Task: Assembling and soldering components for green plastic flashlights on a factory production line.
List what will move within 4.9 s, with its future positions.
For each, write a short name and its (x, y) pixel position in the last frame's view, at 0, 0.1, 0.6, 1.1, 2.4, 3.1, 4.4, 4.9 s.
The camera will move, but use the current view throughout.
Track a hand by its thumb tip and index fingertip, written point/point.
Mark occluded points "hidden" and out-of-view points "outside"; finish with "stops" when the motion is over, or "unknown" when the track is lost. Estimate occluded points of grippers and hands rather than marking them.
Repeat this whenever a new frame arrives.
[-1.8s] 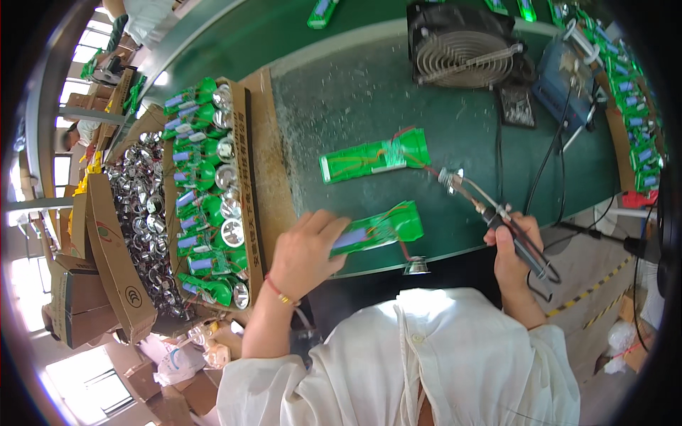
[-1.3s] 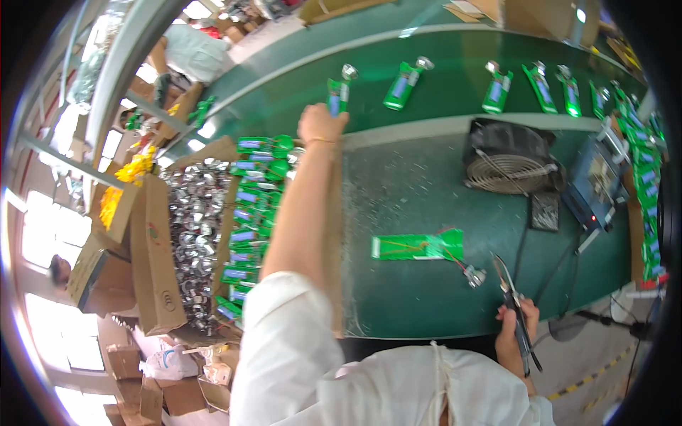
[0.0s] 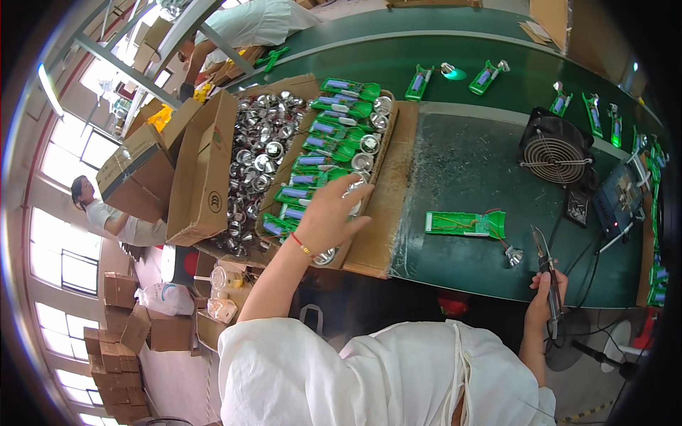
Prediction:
left hand: (364, 217)/(369, 185) (324, 199)/(324, 170) (282, 144)/(271, 105) (214, 146)/(207, 128) (267, 123)/(249, 97) (326, 121)/(317, 93) (331, 111)/(331, 100) (341, 120)/(363, 95)

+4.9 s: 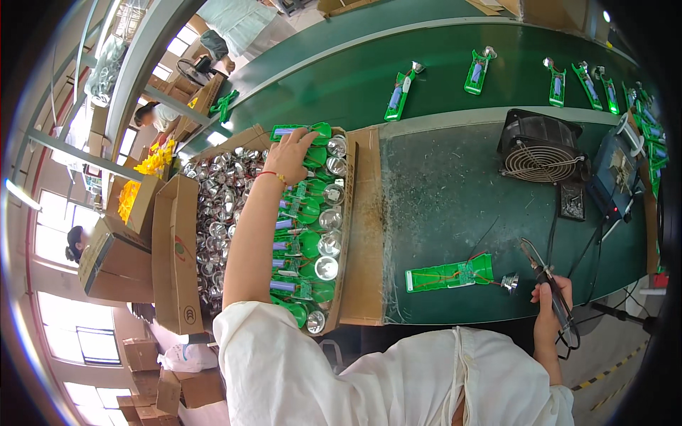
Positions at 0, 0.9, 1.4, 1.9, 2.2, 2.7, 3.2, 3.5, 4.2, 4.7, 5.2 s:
soldering iron: (553, 291) (567, 279) (576, 288) (570, 283) (570, 288) (542, 283) (531, 278) (530, 277) (583, 273) (532, 282) (530, 280)
green flashlight shell with battery: (302, 133) (371, 151) (468, 198) (468, 198) (470, 221) (469, 226) stops
green flashlight shell with battery: (304, 155) (375, 166) (453, 244) (470, 260) stops
left hand: (299, 168)/(315, 134) (389, 180)/(396, 169) (481, 259)/(489, 240) (455, 230)/(458, 202) (450, 227)/(469, 202) (470, 241)/(475, 233) (469, 234)/(469, 230) stops
right hand: (545, 283)/(548, 278) (561, 269)/(561, 265) (573, 279)/(572, 275) (567, 275)/(567, 271) (566, 280)/(567, 274) (530, 278)/(536, 269) (514, 269)/(520, 267) (512, 269)/(518, 267) (577, 257)/(584, 250) (516, 276)/(524, 269) (511, 271)/(518, 265)

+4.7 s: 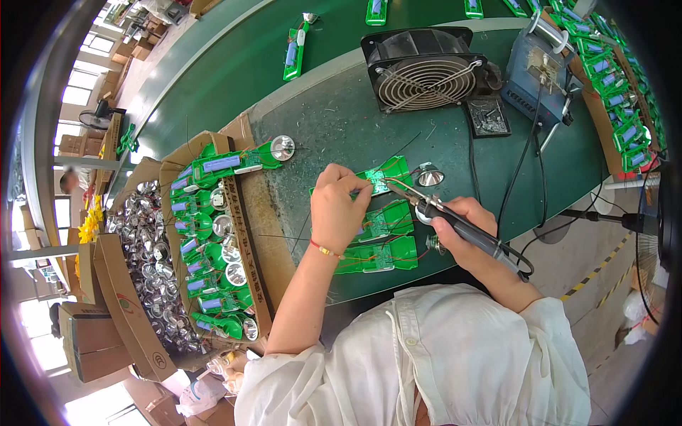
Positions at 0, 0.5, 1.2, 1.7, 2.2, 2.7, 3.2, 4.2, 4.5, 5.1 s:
soldering iron: (460, 224) (459, 220) (511, 201) (473, 222) (465, 214) (467, 211) (468, 213) (519, 218) (505, 203) (500, 232)
green flashlight shell with battery: (364, 181) (364, 183) (361, 185) (365, 182) (362, 183) (364, 183) (363, 180) (268, 61) (274, 64) (274, 64)
green flashlight shell with battery: (373, 224) (373, 224) (373, 224) (373, 224) (373, 224) (373, 224) (373, 224) (373, 224) (373, 224) (363, 196)
left hand: (367, 190)/(365, 187) (369, 190)/(367, 187) (312, 217)/(307, 210) (365, 187)/(362, 181) (367, 197)/(367, 191) (369, 200)/(369, 194) (368, 197)/(368, 191) (283, 78)/(265, 74) (295, 111)/(288, 96) (346, 206)/(347, 185)
right hand: (437, 222)/(445, 211) (431, 217)/(438, 207) (502, 198)/(509, 185) (447, 222)/(453, 210) (444, 210)/(450, 204) (442, 204)/(447, 201) (446, 207)/(450, 202) (512, 209)/(514, 206) (497, 194)/(499, 191) (492, 224)/(495, 220)

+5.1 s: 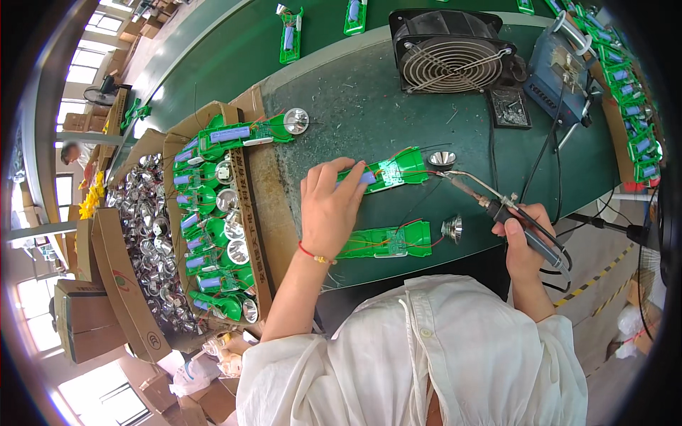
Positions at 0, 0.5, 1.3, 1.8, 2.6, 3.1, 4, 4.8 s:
soldering iron: (517, 225) (496, 226) (474, 219) (473, 212) (469, 213) (494, 215) (501, 220) (480, 216)
left hand: (360, 184)/(363, 162) (385, 183)/(381, 178) (375, 188)/(374, 181) (377, 187)/(378, 181) (376, 187)/(377, 181) (378, 185)/(378, 178) (333, 192)/(334, 179) (378, 191)/(379, 181)
right hand: (510, 215)/(512, 212) (482, 220)/(489, 211) (454, 217)/(462, 208) (457, 208)/(463, 202) (452, 206)/(459, 200) (476, 204)/(480, 201) (489, 220)/(500, 205) (461, 218)/(471, 204)

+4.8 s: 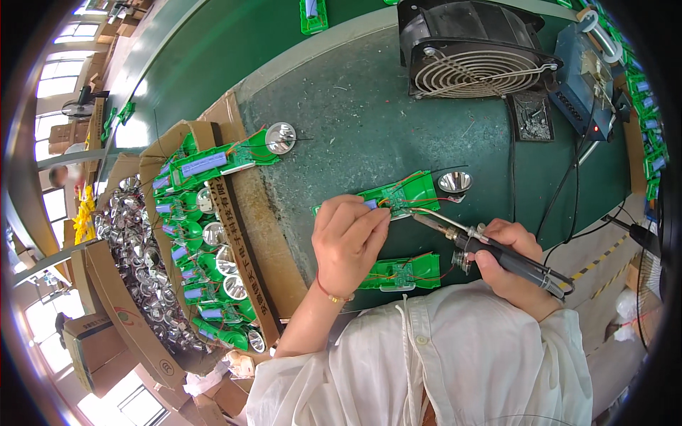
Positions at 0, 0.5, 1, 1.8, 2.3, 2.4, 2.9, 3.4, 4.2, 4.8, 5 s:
soldering iron: (496, 253) (494, 250) (488, 253) (560, 197) (554, 209) (556, 211) (558, 219) (557, 225) (535, 225) stops
green flashlight shell with battery: (378, 199) (380, 204) (381, 205) (378, 200) (357, 218) (347, 214) (283, 191) (312, 224) (233, 152) outside (258, 18)
left hand: (382, 217)/(384, 210) (383, 222)/(385, 215) (384, 221)/(386, 216) (332, 222)/(321, 195) (327, 252)/(322, 246) (319, 251)/(318, 242) (258, 222)/(246, 203) (281, 271)/(277, 265) (239, 239)/(217, 253) (226, 13)/(209, 17) (283, 38)/(266, 34)
right hand: (474, 255)/(486, 239) (476, 251)/(486, 240) (470, 252)/(480, 241) (555, 189)/(560, 180) (550, 205)/(555, 192) (552, 208)/(557, 196) (553, 217)/(557, 204) (552, 223)/(557, 210) (527, 216)/(535, 205) stops

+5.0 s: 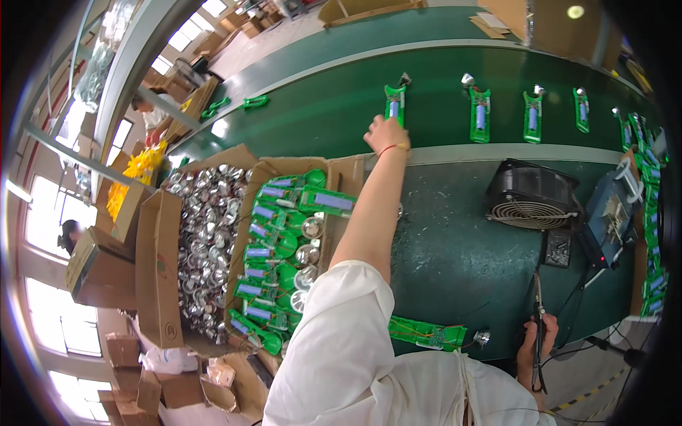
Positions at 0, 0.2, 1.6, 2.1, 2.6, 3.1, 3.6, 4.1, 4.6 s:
soldering iron: (538, 330) (541, 327) (502, 347) (499, 338) (507, 339) (513, 344) (503, 343) stops
green flashlight shell with battery: (394, 106) (417, 116) stops
green flashlight shell with battery: (339, 203) (339, 203) (443, 289) (441, 285) stops
left hand: (406, 132)/(394, 122) (409, 156)/(403, 127) (442, 288)/(444, 285) (440, 289)/(441, 285) (441, 289)/(441, 285) (400, 259)/(397, 252) (434, 292)/(438, 287) (438, 295)/(441, 293) (438, 297)/(441, 294)
right hand: (533, 323)/(543, 313) (535, 323)/(544, 312) (487, 340)/(496, 330) (483, 326)/(491, 323) (495, 329)/(501, 325) (505, 335)/(510, 331) (489, 337)/(496, 331) stops

